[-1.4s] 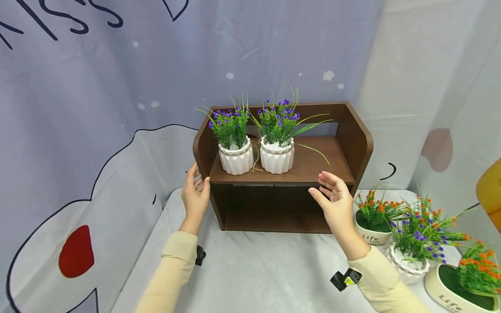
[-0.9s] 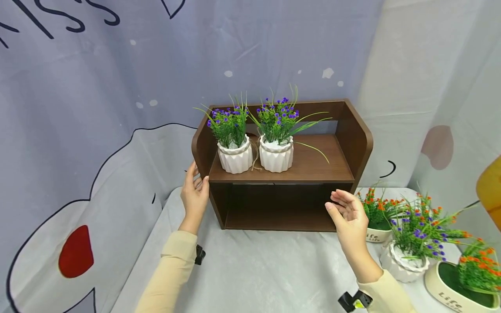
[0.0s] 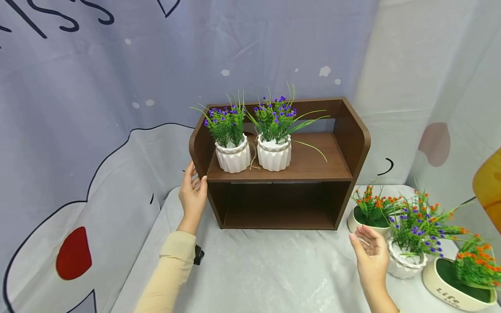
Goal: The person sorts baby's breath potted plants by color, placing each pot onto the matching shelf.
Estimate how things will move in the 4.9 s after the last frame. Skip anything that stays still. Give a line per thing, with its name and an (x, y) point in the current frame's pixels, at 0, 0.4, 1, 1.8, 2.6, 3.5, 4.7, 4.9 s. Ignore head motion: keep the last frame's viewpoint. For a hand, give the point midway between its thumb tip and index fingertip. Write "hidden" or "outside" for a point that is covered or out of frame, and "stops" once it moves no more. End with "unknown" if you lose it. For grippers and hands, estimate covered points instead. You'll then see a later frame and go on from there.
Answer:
right hand: (352, 229) (365, 241) (385, 253) (403, 259) (399, 250) stops

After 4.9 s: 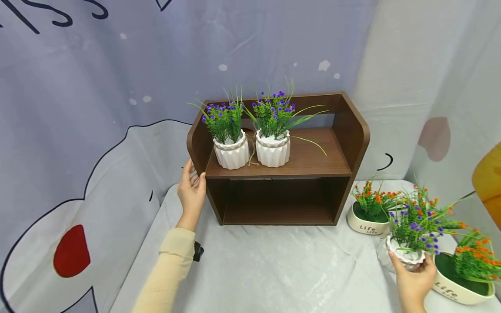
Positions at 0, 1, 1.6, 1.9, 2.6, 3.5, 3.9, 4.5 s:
purple flowers in white ribbed pot: (409, 240) (408, 240) (407, 242) (403, 243) (397, 239) (386, 224) (382, 215) (376, 196)
right hand: (398, 249) (395, 246) (393, 246) (391, 248) (394, 247) (387, 233) (383, 225) (378, 208)

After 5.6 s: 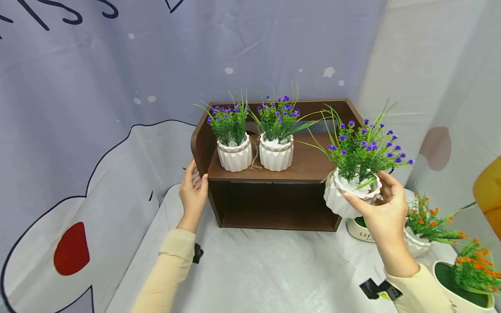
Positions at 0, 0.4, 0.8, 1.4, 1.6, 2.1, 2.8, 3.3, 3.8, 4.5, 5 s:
purple flowers in white ribbed pot: (355, 172) (345, 165) (337, 158) (329, 151) (326, 149) (324, 145) (320, 140) stops
right hand: (358, 182) (348, 175) (340, 168) (332, 160) (329, 158) (326, 153) (323, 150) (322, 146) (322, 144) (324, 145) (327, 148)

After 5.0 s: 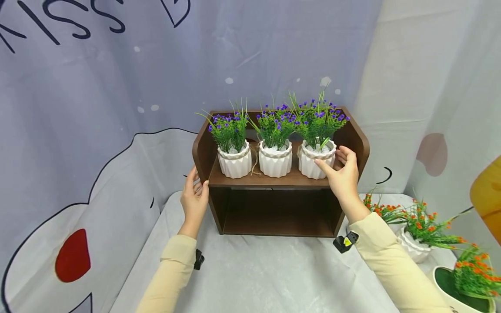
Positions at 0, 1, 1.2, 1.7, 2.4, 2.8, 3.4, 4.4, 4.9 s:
right hand: (325, 153) (332, 173) (334, 179) (342, 191) (356, 207) (364, 216) (372, 226) (378, 229) (370, 230)

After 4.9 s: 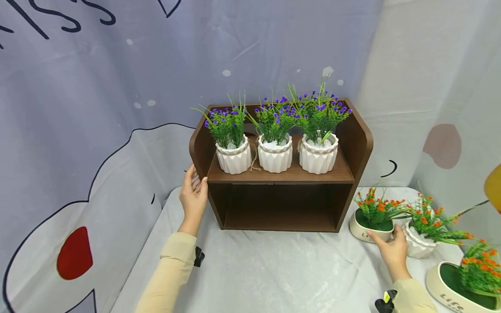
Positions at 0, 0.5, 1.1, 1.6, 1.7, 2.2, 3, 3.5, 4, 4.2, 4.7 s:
orange flowers in small oval Life pot: (373, 220) (370, 221) (370, 221) (367, 222) (367, 222) (366, 224) (368, 232) (369, 238) (368, 241) (367, 243) (362, 245)
right hand: (374, 225) (375, 228) (371, 225) (370, 228) (369, 229) (370, 229) (369, 236) (371, 241) (371, 246) (370, 247) (365, 248)

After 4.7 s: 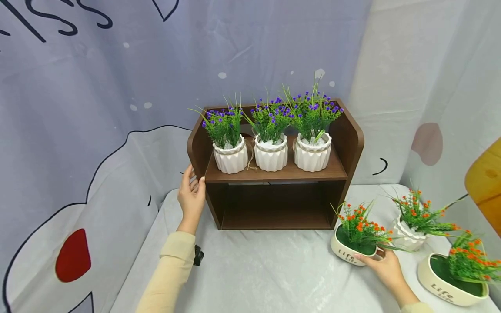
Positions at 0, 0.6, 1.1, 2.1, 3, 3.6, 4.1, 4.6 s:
orange flowers in small oval Life pot: (355, 237) (347, 238) (337, 236) (313, 229) (295, 223) (282, 219) (271, 215) (260, 212)
right hand: (360, 243) (350, 242) (343, 242) (318, 234) (299, 228) (286, 223) (274, 217) (265, 213)

